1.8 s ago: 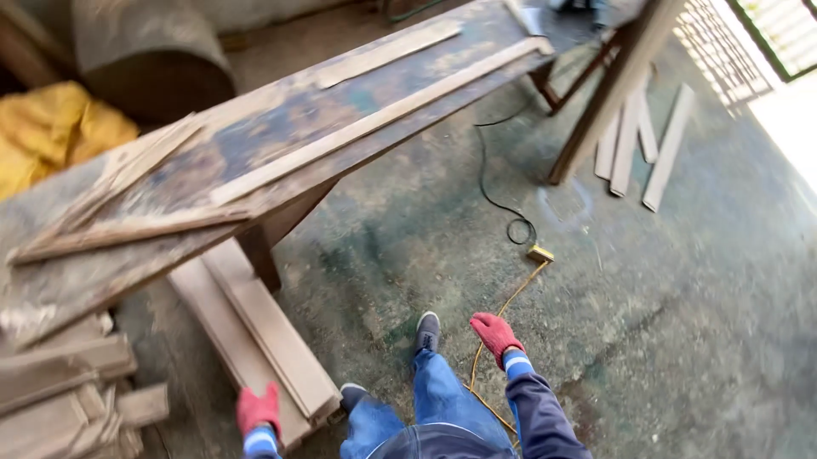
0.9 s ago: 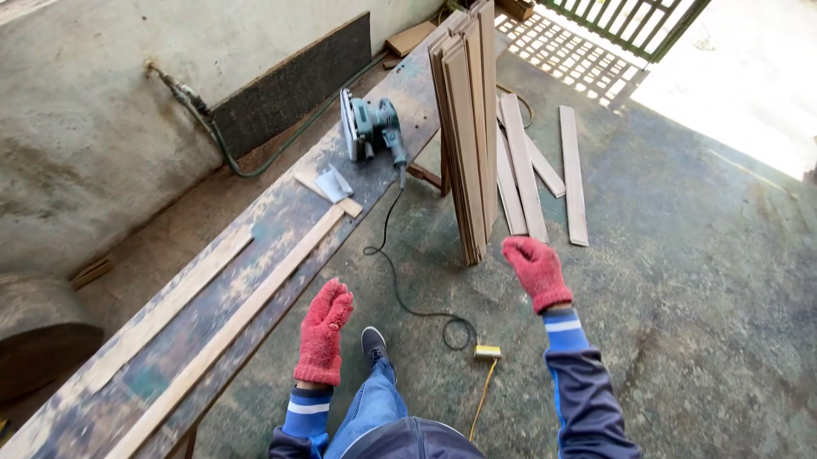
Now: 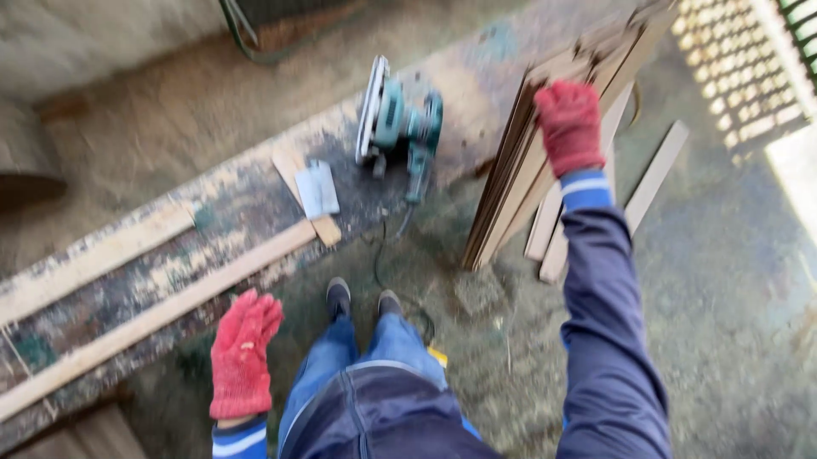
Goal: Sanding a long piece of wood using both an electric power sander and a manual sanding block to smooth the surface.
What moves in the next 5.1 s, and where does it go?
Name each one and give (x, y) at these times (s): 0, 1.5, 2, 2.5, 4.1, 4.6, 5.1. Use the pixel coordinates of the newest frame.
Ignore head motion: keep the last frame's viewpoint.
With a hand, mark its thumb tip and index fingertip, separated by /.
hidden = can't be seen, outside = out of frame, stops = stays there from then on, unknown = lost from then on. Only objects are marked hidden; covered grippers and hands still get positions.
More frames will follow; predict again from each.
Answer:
long pale wooden plank with split end: (543, 159) outside (195, 377) (145, 420) (141, 430) (125, 445) (125, 445)
teal electric power sander: (401, 122) (401, 122) (401, 122) (401, 122) hidden hidden (266, 188)
left hand: (253, 318)/(253, 296) outside outside outside (119, 448)/(95, 448) (119, 453)/(107, 439) outside

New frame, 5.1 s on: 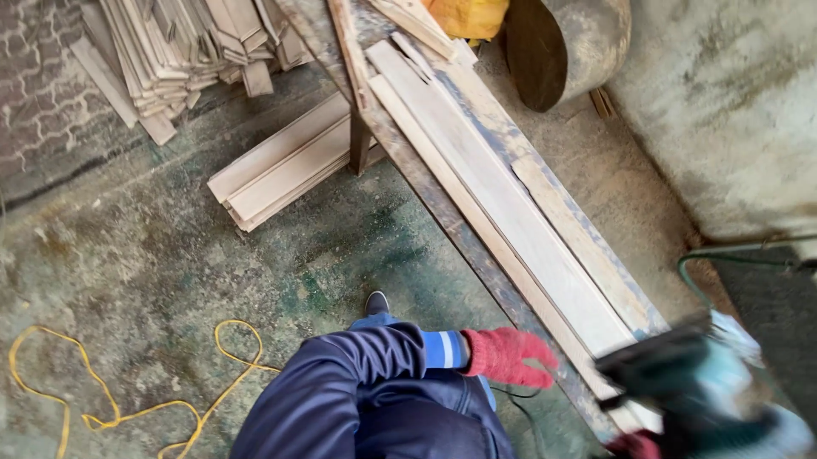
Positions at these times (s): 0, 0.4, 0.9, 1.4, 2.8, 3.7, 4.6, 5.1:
teal electric power sander: (702, 389) (518, 262) (534, 236) (515, 217) (435, 111) (555, 238) (438, 116) (389, 65)
left hand: (545, 386)/(551, 369) (551, 316)/(551, 313) (590, 273)/(590, 273) (570, 251)/(570, 253) (489, 149)/(484, 161) (582, 248)/(580, 262) (492, 147)/(483, 162) (447, 108)/(444, 116)
right hand: (599, 444)/(593, 436) (526, 312)/(532, 313) (559, 291)/(558, 268) (540, 274)/(541, 241) (451, 145)/(459, 142) (564, 290)/(571, 272) (455, 152)/(461, 151) (412, 106)/(417, 103)

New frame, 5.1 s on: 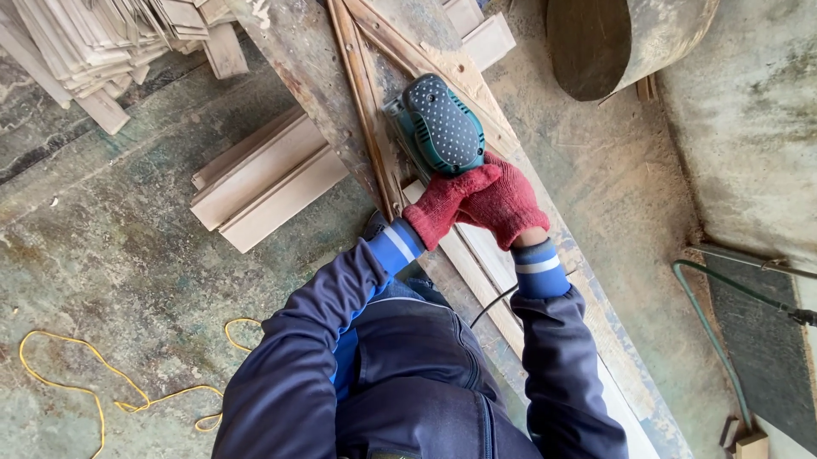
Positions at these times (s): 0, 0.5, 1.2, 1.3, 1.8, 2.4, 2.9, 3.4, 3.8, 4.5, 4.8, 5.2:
teal electric power sander: (434, 128) (488, 209) (584, 319) (586, 322) (536, 266) (527, 286) (604, 398) (608, 417) (585, 360) (536, 283) (558, 319) (600, 360)
left hand: (496, 167)/(487, 159) (550, 251)/(529, 244) (628, 385)/(614, 381) (632, 387)/(620, 381) (602, 311)/(567, 292) (584, 323)/(565, 303) outside/(628, 422) outside (653, 436)/(613, 391) (615, 364)/(582, 327) (634, 399)/(602, 360) (663, 423)/(623, 386)
right hand: (454, 177)/(460, 162) (527, 246)/(507, 234) (583, 383)/(592, 361) (592, 384)/(598, 361) (546, 322)/(555, 302) (543, 364)/(552, 335) outside/(619, 435) outside/(621, 446) (592, 424)/(599, 393) (558, 339)/(570, 313) (571, 376)/(576, 349) (606, 428)/(610, 402)

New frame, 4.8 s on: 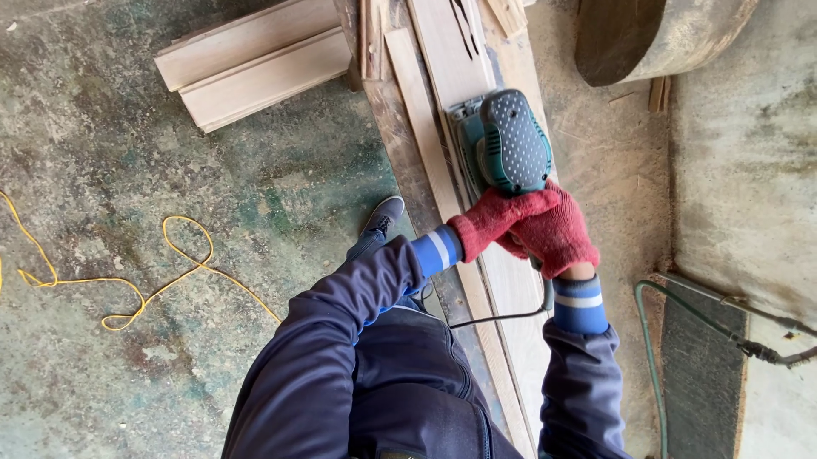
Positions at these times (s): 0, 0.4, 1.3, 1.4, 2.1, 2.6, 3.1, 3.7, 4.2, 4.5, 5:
teal electric power sander: (506, 143) (541, 216) (544, 314) (543, 301) (502, 124) (507, 170) (576, 306) (584, 378) (544, 251) (539, 164) (560, 221)
left hand: (562, 200)/(542, 200) (590, 272)/(561, 264) (566, 385)/(556, 380) (572, 373)/(558, 358) (543, 184)/(525, 187) (544, 224)/(526, 217) (606, 383)/(575, 356) (586, 439)/(566, 421) (562, 324)/(544, 296) (563, 224)/(542, 223) (572, 281)/(550, 271)
right hand: (509, 211)/(520, 196) (535, 272)/(544, 259) (523, 371)/(536, 355) (521, 361)/(535, 346) (486, 187)/(505, 185) (495, 240)/(507, 224) (548, 348)/(546, 355) (548, 416)/(552, 416) (507, 298)/(525, 290) (514, 210)/(520, 200) (536, 269)/(533, 276)

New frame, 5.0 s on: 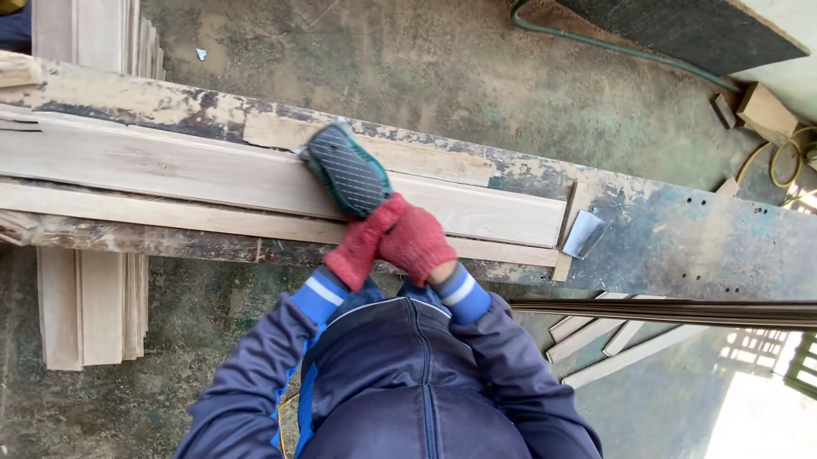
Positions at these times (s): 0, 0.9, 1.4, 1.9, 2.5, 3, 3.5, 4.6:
teal electric power sander: (346, 170) (557, 218) (430, 203) (483, 203) (500, 214) (453, 209) (547, 203) (300, 191)
left hand: (401, 198)/(399, 195) (610, 263)/(592, 264) (499, 205)/(486, 204) (557, 206)/(538, 204) (578, 213)/(561, 217) (534, 206)/(514, 207) (634, 217)/(615, 225) (356, 180)/(357, 181)
right hand: (384, 216)/(400, 211) (567, 276)/(571, 257) (486, 233)/(481, 216) (537, 233)/(523, 209) (548, 258)/(544, 226) (504, 239)/(503, 221) (593, 237)/(592, 220) (346, 222)/(357, 207)

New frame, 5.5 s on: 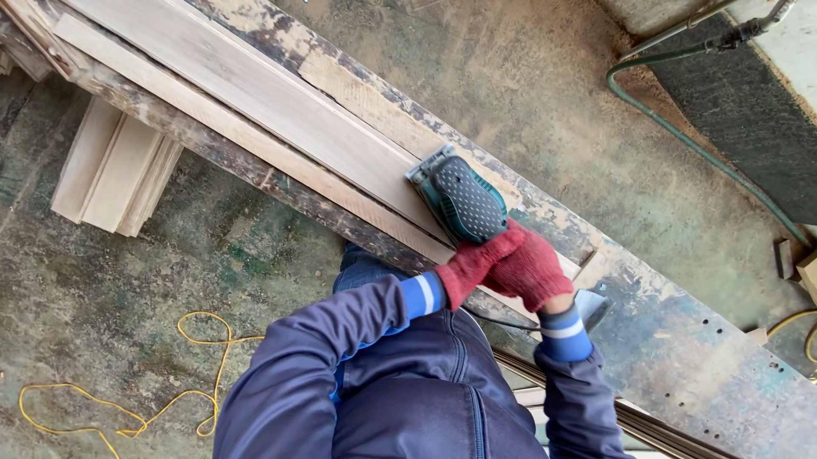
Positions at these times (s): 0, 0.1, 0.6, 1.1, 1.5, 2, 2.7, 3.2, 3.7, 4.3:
teal electric power sander: (461, 198) (473, 214) (551, 251) (507, 236) (422, 217) (336, 169) (191, 95) (129, 47) (192, 96) (428, 167)
left hand: (537, 238)/(515, 228) (550, 248)/(524, 239) (613, 305)/(584, 304) (562, 282)/(555, 274) (477, 254)/(472, 258) (375, 201)/(391, 227) (213, 98)/(251, 118) (178, 80)/(207, 87) (237, 131)/(261, 137) (476, 202)/(473, 210)
right hand: (477, 243)/(484, 216) (496, 260)/(502, 236) (549, 305)/(566, 301) (518, 283)/(533, 282) (428, 270)/(446, 253) (358, 232)/(374, 213) (230, 132)/(252, 118) (155, 80)/(174, 75) (212, 133)/(230, 131) (436, 208)/(452, 193)

